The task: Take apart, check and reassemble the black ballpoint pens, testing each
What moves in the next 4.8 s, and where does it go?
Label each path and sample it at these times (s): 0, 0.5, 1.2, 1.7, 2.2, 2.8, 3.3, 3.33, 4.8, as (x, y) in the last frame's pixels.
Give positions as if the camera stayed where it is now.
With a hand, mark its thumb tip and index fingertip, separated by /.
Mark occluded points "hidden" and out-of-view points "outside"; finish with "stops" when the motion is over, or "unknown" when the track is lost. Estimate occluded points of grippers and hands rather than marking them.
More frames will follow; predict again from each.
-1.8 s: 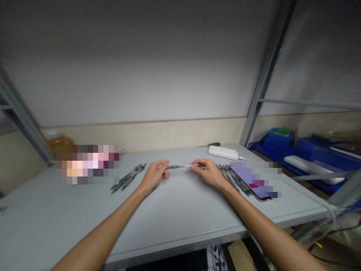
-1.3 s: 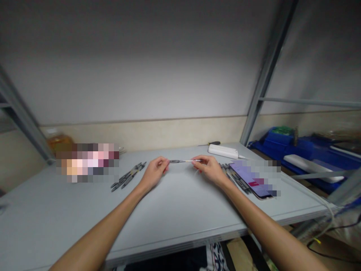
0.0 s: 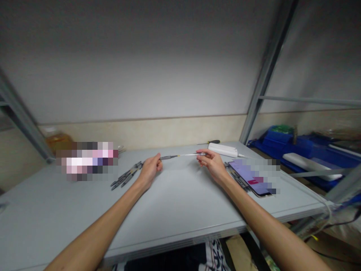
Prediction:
black ballpoint pen: (178, 156) (181, 159) (181, 160) (180, 159) (179, 160) (178, 163) (180, 162) (180, 162) (187, 162)
left hand: (161, 153)/(159, 167) (166, 156)/(164, 170) (170, 159)/(168, 166) (168, 158)/(167, 165) (166, 157)/(164, 165) (167, 157)/(163, 166) (170, 161)/(169, 168) (170, 161)/(170, 169) (184, 178)/(181, 180)
right hand: (197, 156)/(196, 152) (192, 161)/(191, 156) (191, 158)/(190, 161) (191, 159)/(191, 159) (190, 163)/(189, 158) (189, 165)/(188, 165) (191, 160)/(192, 167) (190, 160)/(192, 167) (194, 145)/(190, 147)

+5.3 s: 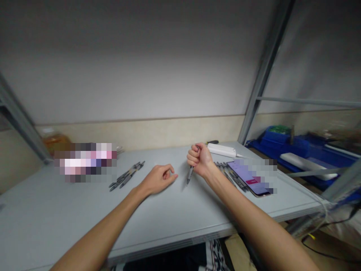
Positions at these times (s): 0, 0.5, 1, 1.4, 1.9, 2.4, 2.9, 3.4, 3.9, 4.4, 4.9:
black ballpoint pen: (192, 166) (191, 166) (192, 163) (192, 164) (192, 162) (211, 173) (216, 175) stops
black ballpoint pen: (132, 175) (132, 175) (132, 175) (132, 175) (132, 175) (132, 175) (132, 175) (132, 175) (132, 175) (131, 173) (168, 176)
left hand: (177, 176)/(175, 177) (172, 175)/(171, 180) (172, 176)/(170, 181) (172, 176)/(170, 182) (171, 176)/(170, 182) (171, 176)/(169, 182) (171, 176)/(169, 182) (149, 168)/(150, 162) (143, 169)/(146, 164) (144, 170)/(149, 165) (170, 174)/(173, 169)
right hand: (194, 144)/(198, 151) (195, 140)/(198, 148) (194, 140)/(197, 148) (193, 143)/(197, 148) (195, 144)/(188, 145) (201, 159)/(205, 163) (208, 165)/(209, 161) (192, 164)/(191, 165) (184, 170)/(184, 171) (185, 172)/(183, 174) (181, 175)/(178, 169)

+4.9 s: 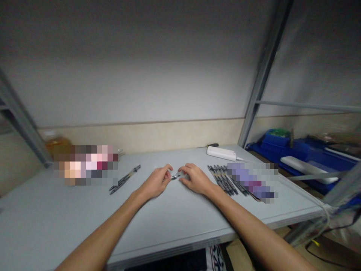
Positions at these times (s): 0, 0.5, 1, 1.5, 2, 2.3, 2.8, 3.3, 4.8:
black ballpoint pen: (169, 179) (175, 174) (176, 174) (180, 175) (180, 177) (180, 175) (181, 178) (181, 179) (180, 172)
left hand: (171, 177)/(174, 172) (174, 176)/(174, 173) (176, 174)/(174, 175) (179, 176)/(175, 178) (177, 176)/(174, 183) (177, 175)/(174, 182) (181, 178)/(177, 180) (179, 179)/(176, 184) (176, 171)/(175, 176)
right hand: (181, 179)/(179, 172) (181, 171)/(181, 173) (178, 176)/(180, 172) (183, 171)/(188, 174) (182, 170)/(188, 175) (180, 171)/(186, 174) (182, 177)/(186, 178) (181, 173)/(186, 178) (186, 169)/(190, 173)

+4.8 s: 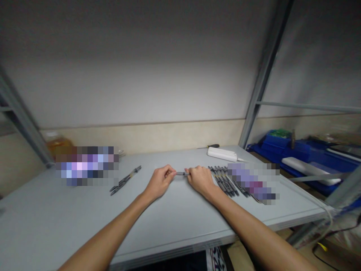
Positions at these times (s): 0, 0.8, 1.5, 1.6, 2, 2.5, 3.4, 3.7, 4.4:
black ballpoint pen: (180, 173) (177, 164) (177, 162) (177, 162) (178, 164) (179, 161) (177, 158) stops
left hand: (176, 172)/(175, 177) (168, 163)/(169, 168) (166, 163)/(167, 167) (166, 161)/(166, 170) (164, 159)/(162, 174) (169, 165)/(167, 163) (158, 157)/(156, 169) stops
right hand: (187, 170)/(190, 174) (186, 166)/(185, 168) (188, 161)/(188, 169) (188, 162)/(187, 166) (188, 164)/(187, 162) (190, 162)/(189, 159) (198, 157)/(197, 155) stops

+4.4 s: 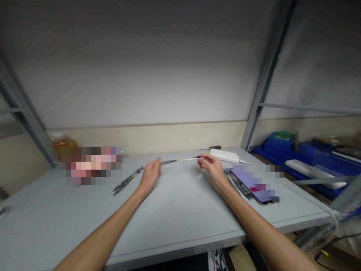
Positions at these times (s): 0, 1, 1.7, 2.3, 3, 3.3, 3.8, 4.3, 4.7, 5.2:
black ballpoint pen: (178, 160) (181, 163) (180, 164) (181, 165) (181, 164) (181, 167) (180, 170) (181, 170) (182, 167) (200, 164)
left hand: (161, 158)/(159, 169) (167, 161)/(164, 173) (170, 165)/(168, 169) (169, 165)/(168, 165) (170, 164)/(168, 165) (171, 168)/(170, 167) (174, 170)/(173, 175) (173, 171)/(175, 173) (178, 172)/(179, 172) (179, 173)/(179, 174)
right hand: (199, 159)/(198, 157) (193, 163)/(192, 160) (190, 165)/(189, 166) (191, 163)/(191, 169) (191, 163)/(189, 163) (191, 165)/(192, 172) (188, 167)/(188, 171) (188, 168)/(188, 173) (192, 161)/(191, 162) (204, 141)/(204, 151)

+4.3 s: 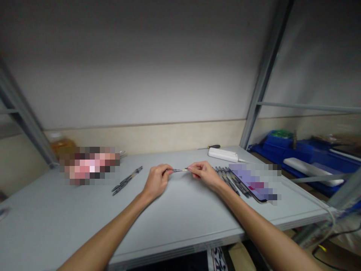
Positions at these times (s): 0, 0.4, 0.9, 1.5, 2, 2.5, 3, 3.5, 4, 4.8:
black ballpoint pen: (179, 170) (181, 167) (199, 164) (197, 161) (198, 161) (196, 162) (195, 162) (186, 170) (202, 183) (214, 181)
left hand: (171, 171)/(174, 173) (176, 171)/(178, 171) (178, 173)/(178, 173) (174, 175)/(172, 181) (170, 176)/(169, 182) stops
right hand: (187, 168)/(187, 172) (191, 160)/(190, 162) (202, 141)/(203, 151) (200, 139)/(202, 149) (201, 139)/(203, 148) (199, 141)/(202, 148) (199, 140)/(201, 149) (184, 155)/(179, 155) (191, 169)/(188, 165) (210, 171)/(206, 170)

